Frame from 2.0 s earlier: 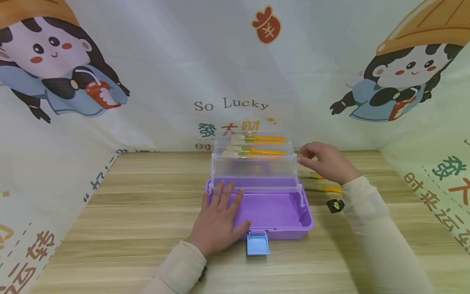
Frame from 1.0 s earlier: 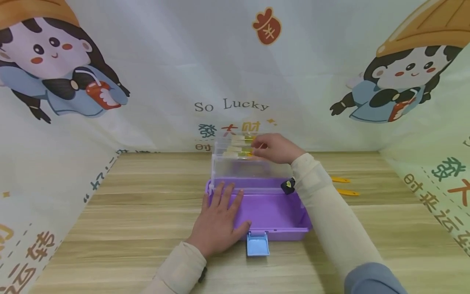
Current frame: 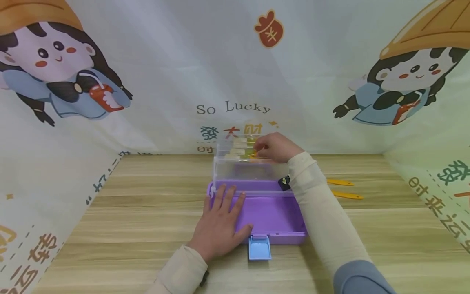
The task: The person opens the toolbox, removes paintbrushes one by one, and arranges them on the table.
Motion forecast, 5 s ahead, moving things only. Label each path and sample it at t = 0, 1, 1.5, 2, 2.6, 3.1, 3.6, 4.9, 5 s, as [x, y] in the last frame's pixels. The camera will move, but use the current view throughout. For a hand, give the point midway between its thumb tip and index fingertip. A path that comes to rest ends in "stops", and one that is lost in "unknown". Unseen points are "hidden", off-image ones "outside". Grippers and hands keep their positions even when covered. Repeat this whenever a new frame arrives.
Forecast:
yellow-handled paintbrush: [257, 153] [257, 152] [258, 153] [256, 154] [256, 155] [256, 156] [257, 149] [276, 140] [283, 145]
right hand: [249, 154] [248, 155] [247, 154] [246, 154] [245, 155] [244, 156] [246, 152] [267, 142] [275, 147]

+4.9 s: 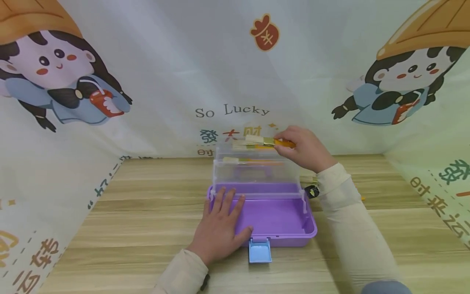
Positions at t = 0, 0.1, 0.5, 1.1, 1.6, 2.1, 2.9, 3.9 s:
yellow-handled paintbrush: [275, 142] [282, 147] [318, 164] [339, 192] [338, 205] [337, 207] hidden [344, 209]
right hand: [266, 144] [274, 149] [306, 166] [326, 189] [323, 202] [321, 198] [258, 152] [244, 158]

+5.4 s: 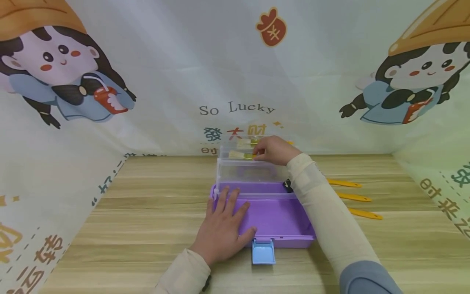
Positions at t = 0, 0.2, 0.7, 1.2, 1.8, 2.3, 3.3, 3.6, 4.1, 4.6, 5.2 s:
yellow-handled paintbrush: [259, 157] [259, 157] [260, 152] [257, 145] [286, 148] [329, 174] [350, 222] [349, 223] [358, 225] stops
right hand: [247, 158] [247, 158] [248, 155] [248, 146] [275, 151] [314, 174] [333, 218] [333, 219] [311, 173] [266, 141] [252, 143]

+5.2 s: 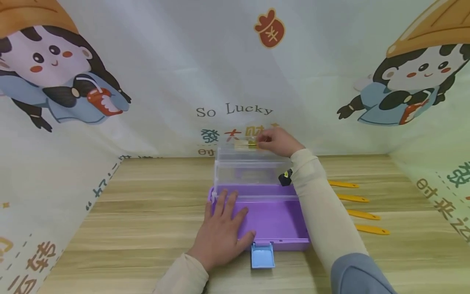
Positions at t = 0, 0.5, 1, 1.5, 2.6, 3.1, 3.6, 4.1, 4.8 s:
yellow-handled paintbrush: [261, 146] [262, 146] [262, 147] [261, 146] [262, 144] [262, 143] [263, 138] [289, 148] [344, 192]
right hand: [250, 145] [250, 147] [250, 148] [250, 150] [249, 148] [248, 147] [253, 141] [277, 150] [326, 193]

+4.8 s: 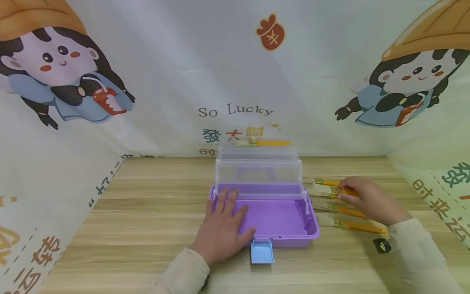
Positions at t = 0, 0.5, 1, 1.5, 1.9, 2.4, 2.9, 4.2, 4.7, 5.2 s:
yellow-handled paintbrush: [342, 191] [353, 225] [352, 233] [356, 234] stops
right hand: [324, 192] [333, 223] [332, 232] [330, 228] [333, 202] [299, 162] [262, 141] [250, 146] stops

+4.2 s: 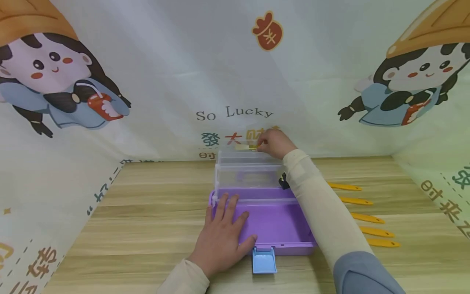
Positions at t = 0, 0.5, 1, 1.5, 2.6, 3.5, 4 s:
yellow-handled paintbrush: [262, 148] [262, 147] [261, 144] [261, 138] [284, 149] [353, 207] hidden
right hand: [250, 148] [250, 149] [250, 146] [249, 141] [274, 151] [332, 204] unknown

